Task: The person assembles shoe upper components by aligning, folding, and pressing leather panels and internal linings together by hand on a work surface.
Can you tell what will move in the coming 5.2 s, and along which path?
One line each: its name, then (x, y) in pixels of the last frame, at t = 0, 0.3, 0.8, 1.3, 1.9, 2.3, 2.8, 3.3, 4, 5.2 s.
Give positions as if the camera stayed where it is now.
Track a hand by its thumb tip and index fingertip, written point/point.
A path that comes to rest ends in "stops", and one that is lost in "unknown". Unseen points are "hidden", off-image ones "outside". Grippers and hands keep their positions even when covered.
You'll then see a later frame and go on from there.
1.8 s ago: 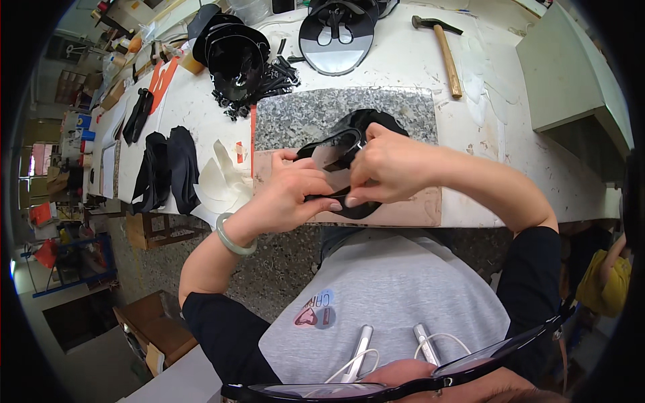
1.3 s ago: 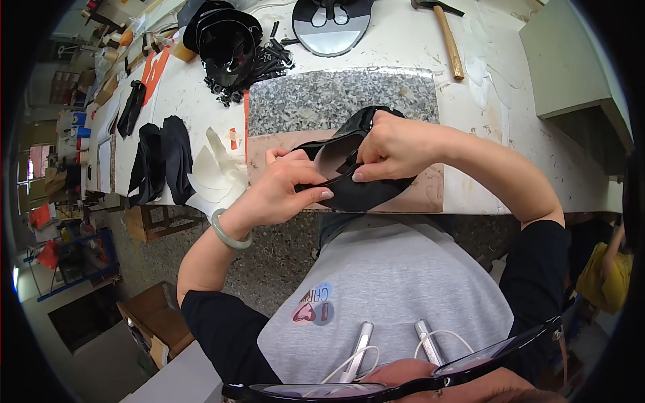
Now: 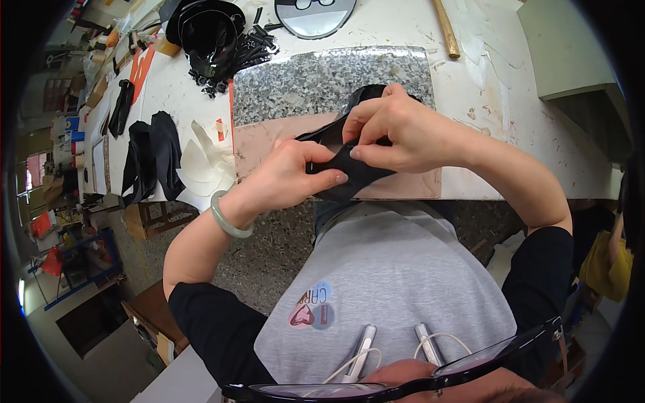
black patent leather shoe upper with lining: (357, 146) (357, 147) (358, 148) (352, 142) (365, 164) (352, 152) (357, 163) (359, 157) (350, 155) (348, 147)
left hand: (339, 187)/(334, 185) (335, 176)/(329, 170) (349, 161)/(327, 165) (338, 158)/(331, 156) (310, 124)/(329, 139) (340, 104)/(333, 101) (344, 101)/(342, 112) (335, 150)/(331, 98) (316, 135)/(291, 129) (311, 120)/(280, 133)
right hand: (362, 160)/(376, 159) (363, 148)/(378, 150) (366, 145)/(382, 143) (368, 157)/(363, 145) (381, 131)/(365, 100) (363, 118)/(362, 90) (359, 121)/(366, 110) (362, 138)/(354, 115) (351, 125)/(349, 104) (337, 168)/(324, 117)

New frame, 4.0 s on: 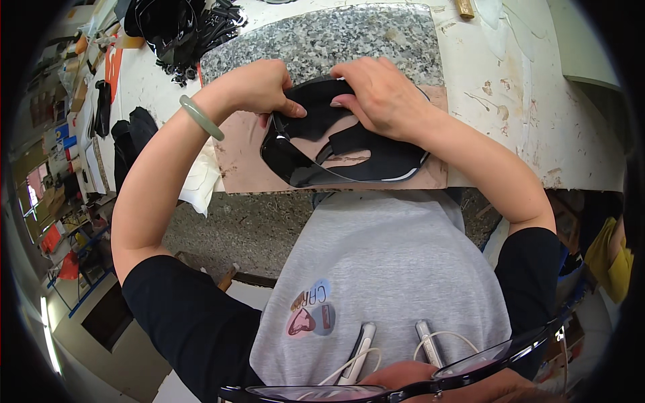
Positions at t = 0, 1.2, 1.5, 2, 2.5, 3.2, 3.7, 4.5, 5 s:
black patent leather shoe upper with lining: (343, 136) (340, 124) (345, 127) (334, 89) (409, 56) (417, 25) (379, 65) (382, 92) (342, 64)
left hand: (301, 114)/(273, 110) (295, 97)/(262, 114) (296, 104)/(273, 100) (274, 46)/(309, 30) (413, 99)/(396, 64) (385, 49)/(379, 30) (282, 96)/(317, 72) (273, 149)/(305, 103) (267, 127)/(277, 89)
right hand: (341, 102)/(336, 77) (327, 154)/(308, 93) (386, 149)/(387, 84) (397, 34)/(376, 33) (436, 92)/(430, 66) (440, 32)/outside (361, 135)/(352, 104) (348, 157)/(335, 149) (363, 135)/(337, 103)

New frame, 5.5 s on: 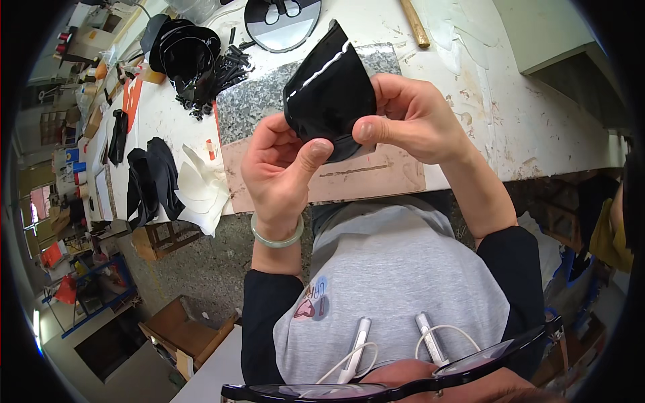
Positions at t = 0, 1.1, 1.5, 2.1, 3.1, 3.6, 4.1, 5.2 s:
black patent leather shoe upper with lining: (330, 96) (318, 47) (323, 79) (363, 41) (327, 122) (331, 142) (324, 142) (329, 160)
left hand: (327, 148)/(304, 112) (317, 106)/(322, 96) (295, 83)/(308, 97) (282, 88)/(283, 67) (292, 157)/(264, 116) (267, 155)/(265, 123) (276, 143)/(273, 117) (332, 219)/(340, 213)
right hand: (355, 138)/(353, 124) (334, 108)/(328, 69) (340, 92)/(323, 71) (290, 86)/(313, 77) (307, 137)/(299, 130) (333, 165)/(306, 139) (310, 166)/(289, 140) (302, 170)/(287, 167)

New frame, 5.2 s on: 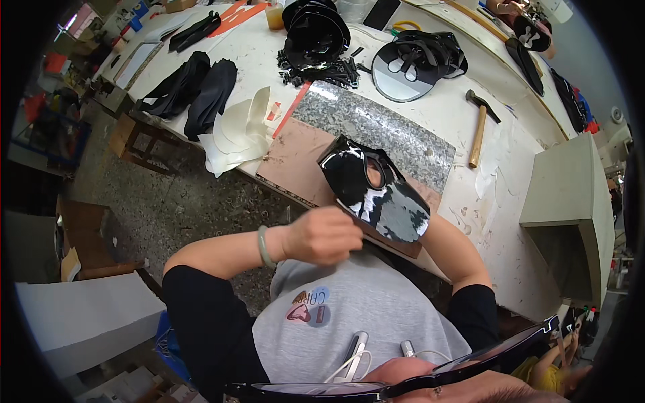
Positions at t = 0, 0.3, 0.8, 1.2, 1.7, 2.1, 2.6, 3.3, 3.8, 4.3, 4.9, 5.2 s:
black patent leather shoe upper with lining: (375, 191) (380, 154) (374, 167) (366, 186) (390, 171) (405, 149) (392, 153) (406, 147) (454, 147) (466, 169) (451, 179) (450, 187)
left hand: (344, 236)/(358, 234) (343, 178)/(351, 167) (325, 179)/(335, 172) (325, 183)/(323, 182) (342, 172)/(352, 166) (349, 164)/(360, 166) (392, 127)/(389, 113) (348, 149)/(353, 127) (436, 156)/(447, 140) (456, 132)/(465, 137) (449, 162)/(452, 154) (439, 174)/(442, 163)
right hand: (350, 183)/(339, 174) (350, 163)/(349, 152) (351, 172)/(352, 144) (366, 182)/(350, 166) (390, 213)/(383, 189) (396, 220)/(399, 184) (387, 166)/(400, 134) (442, 148)/(441, 130) (448, 184)/(452, 185) (484, 173)/(474, 179) (470, 140)/(467, 150) (455, 151)/(456, 153)

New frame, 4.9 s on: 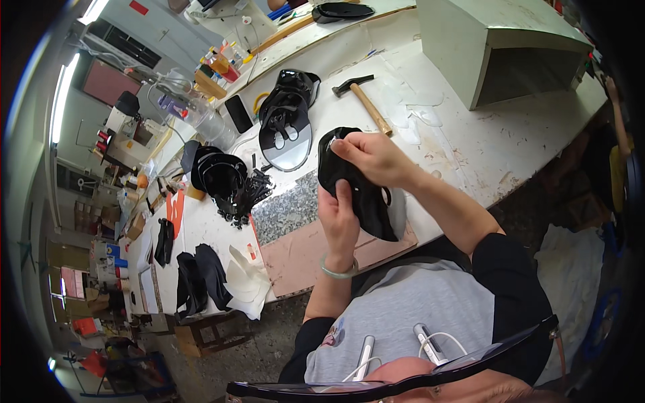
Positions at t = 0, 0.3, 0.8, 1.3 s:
black patent leather shoe upper with lining: (358, 184) (368, 185) (364, 195) (367, 209)
left hand: (340, 181)/(342, 169) (349, 191)/(348, 179) (345, 203)/(339, 190) (352, 227)/(351, 213)
right hand: (335, 151)/(345, 154) (342, 164)/(347, 162) (365, 146)/(362, 126) (400, 198)/(391, 198)

